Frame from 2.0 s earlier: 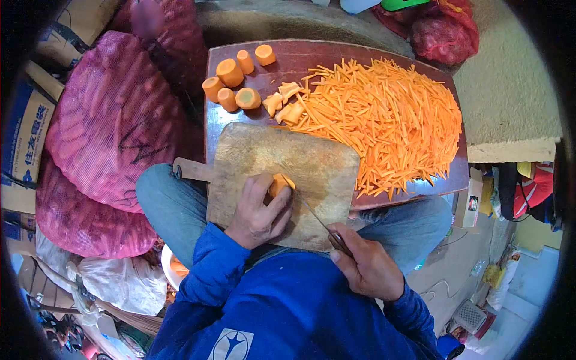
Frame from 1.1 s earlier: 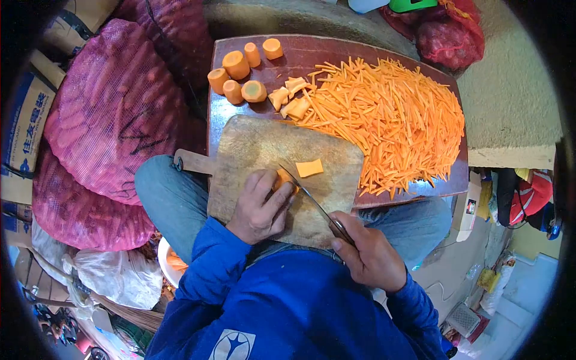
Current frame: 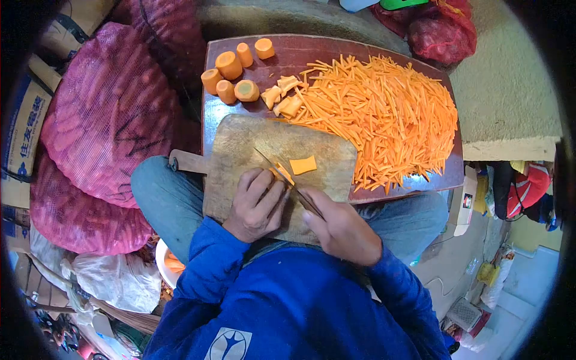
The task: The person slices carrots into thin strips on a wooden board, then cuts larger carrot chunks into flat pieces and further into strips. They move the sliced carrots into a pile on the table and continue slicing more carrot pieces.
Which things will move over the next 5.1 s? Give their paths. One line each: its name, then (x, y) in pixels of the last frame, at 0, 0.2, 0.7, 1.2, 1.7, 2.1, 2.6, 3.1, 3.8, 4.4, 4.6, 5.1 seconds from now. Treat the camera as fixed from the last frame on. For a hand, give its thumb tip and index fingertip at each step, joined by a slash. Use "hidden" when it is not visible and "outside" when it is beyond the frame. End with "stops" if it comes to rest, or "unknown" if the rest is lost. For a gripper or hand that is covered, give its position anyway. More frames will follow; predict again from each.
cleaver knife with wooden handle: (290, 183) (283, 176) (302, 200) (280, 180) (296, 202) (288, 193) (320, 166) (325, 178) (325, 178) (318, 172) (318, 170) (312, 201)
partly sliced carrot chunk: (275, 176) (274, 176) (275, 182) (270, 182) (272, 180) (273, 179) (276, 180) (277, 183) (276, 185) stops
right hand: (305, 217)/(304, 190) (297, 206)/(295, 184) (323, 244)/(322, 213) (293, 209)/(292, 183) (317, 241)/(316, 213) (305, 225)/(304, 202) (330, 206)/(333, 178) (488, 169)/(470, 160) (514, 196)/(504, 188) (326, 209)/(326, 176) (328, 205)/(326, 175) (327, 235)/(326, 204)

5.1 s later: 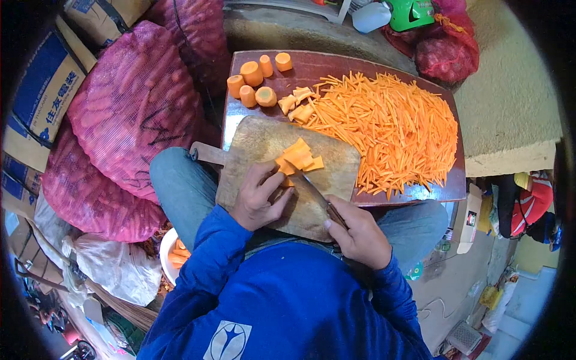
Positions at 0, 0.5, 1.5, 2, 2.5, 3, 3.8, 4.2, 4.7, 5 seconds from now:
cleaver knife with wooden handle: (317, 194) (324, 186) (304, 204) (285, 179) (298, 195) (292, 188) (291, 190) (286, 179) (291, 185) (290, 186)
left hand: (287, 191)/(284, 175) (286, 189)/(282, 176) (278, 203)/(285, 180) (278, 196)/(285, 178) (276, 200)/(283, 178) (276, 200)/(282, 179) (273, 193)/(281, 179) stops
right hand: (328, 223)/(329, 195) (334, 219)/(334, 192) (322, 240)/(319, 211) (298, 207)/(297, 183) (314, 228)/(313, 201) (304, 218)/(303, 192) (306, 223)/(305, 195) (296, 201)/(293, 176) (306, 219)/(302, 190) (304, 219)/(302, 191)

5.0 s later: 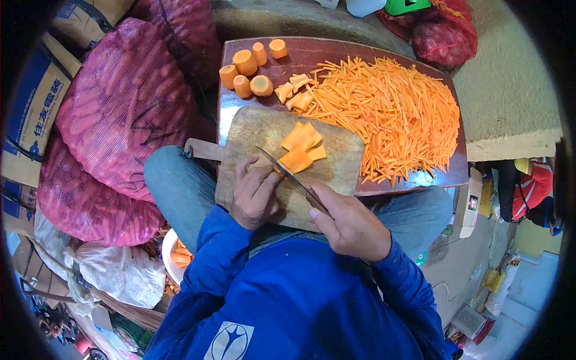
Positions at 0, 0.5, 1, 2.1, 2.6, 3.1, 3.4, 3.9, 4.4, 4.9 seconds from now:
cleaver knife with wooden handle: (293, 180) (292, 162) (343, 196) (354, 129) (342, 150) (335, 167) (327, 171) (311, 182) (302, 174) (291, 159)
thick carrot chunk with green core: (261, 85) (261, 85) (261, 85) (261, 85) (262, 87) (262, 88) (272, 130) (277, 153) (278, 154) (273, 154)
bunch of flat rectangular carrot slices: (302, 147) (302, 147) (304, 143) (301, 101) (295, 100) stops
left hand: (272, 185)/(281, 173) (282, 184)/(282, 168) (288, 174)/(294, 155) (289, 119)/(292, 101) (265, 98)/(265, 75) (262, 95)/(264, 75) (276, 143)/(272, 114) (281, 172)/(281, 152) stops
right hand: (311, 215)/(307, 185) (310, 195)/(308, 170) (367, 220)/(358, 202) (371, 150)/(363, 133) (357, 168)/(353, 153) (350, 190)/(351, 170) (343, 200)/(345, 180) (331, 219)/(332, 184) (321, 212)/(320, 184) (307, 188)/(308, 166)

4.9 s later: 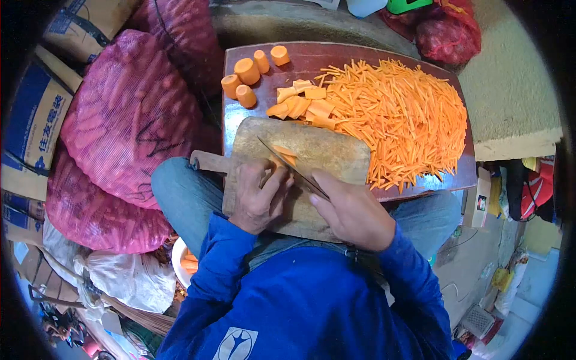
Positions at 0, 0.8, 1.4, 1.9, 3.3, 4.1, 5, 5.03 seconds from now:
cleaver knife with wooden handle: (296, 172) (298, 183) (305, 195) (304, 190) (303, 197) (294, 185) (284, 169) (283, 169)
thick carrot chunk with green core: (279, 164) (285, 173) (285, 173) (288, 173) (288, 175) (289, 173) (283, 173) (281, 171)
rounded carrot offcut: (284, 151) (274, 148) (280, 110) (273, 101) stops
left hand: (285, 183)/(284, 166) (274, 179)/(271, 158) (281, 118)/(281, 108) (285, 193)/(285, 180) (283, 204)/(288, 186) (283, 198)/(286, 181) stops
right hand: (313, 201)/(313, 179) (320, 219)/(319, 192) (326, 232)/(325, 201) (325, 230)/(324, 200) (326, 239)/(324, 206) (319, 223)/(317, 195) (297, 195)/(299, 173) (297, 194)/(300, 173)

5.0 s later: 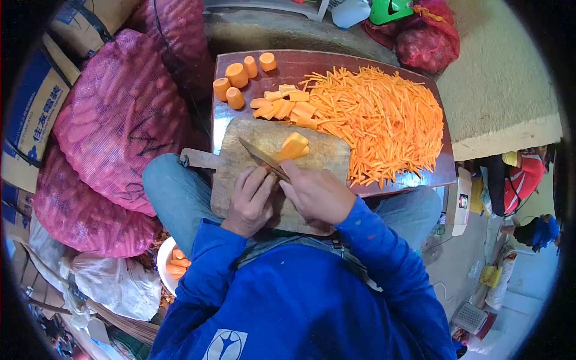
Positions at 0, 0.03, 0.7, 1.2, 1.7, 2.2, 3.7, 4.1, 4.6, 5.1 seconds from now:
cleaver knife with wooden handle: (271, 163) (270, 163) (287, 189) (278, 169) (287, 193) (275, 170) (285, 191) (271, 173) (276, 184) (274, 176)
left hand: (271, 189)/(274, 176) (270, 189)/(273, 176) (267, 199)/(270, 179) (272, 191)/(271, 175) (267, 201)/(269, 181) stops
right hand: (283, 187)/(285, 167) (283, 186)/(285, 167) (310, 225)/(308, 198) (291, 193)/(293, 173) (308, 227)/(309, 202) (293, 199)/(295, 179) (308, 228)/(304, 197) (289, 201)/(290, 176) (297, 215)/(298, 192) (295, 209)/(295, 189)

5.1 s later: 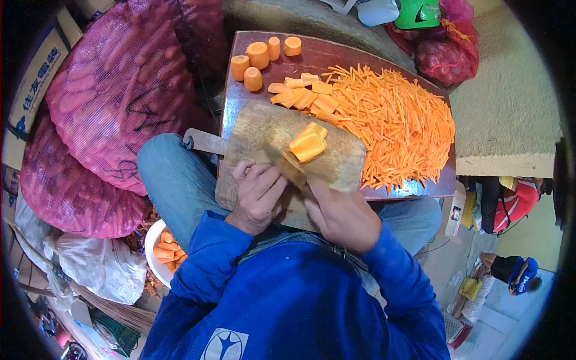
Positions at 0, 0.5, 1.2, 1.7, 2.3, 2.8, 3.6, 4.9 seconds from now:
cleaver knife with wooden handle: (292, 171) (299, 188) (301, 167) (300, 191) (284, 168) (311, 163) (302, 185) (300, 184)
left hand: (279, 193)/(286, 179) (277, 193)/(283, 178) (276, 186)/(284, 175) (276, 194)/(282, 180) (277, 186)/(284, 175) (280, 182)/(287, 166) (276, 187)/(283, 169) (282, 189)/(285, 177)
right hand: (311, 209)/(313, 187) (322, 226)/(322, 199) (314, 199)/(319, 179) (321, 228)/(321, 201) (301, 200)/(307, 181) (323, 190)/(325, 178) (321, 222)/(329, 207) (314, 212)/(323, 200)

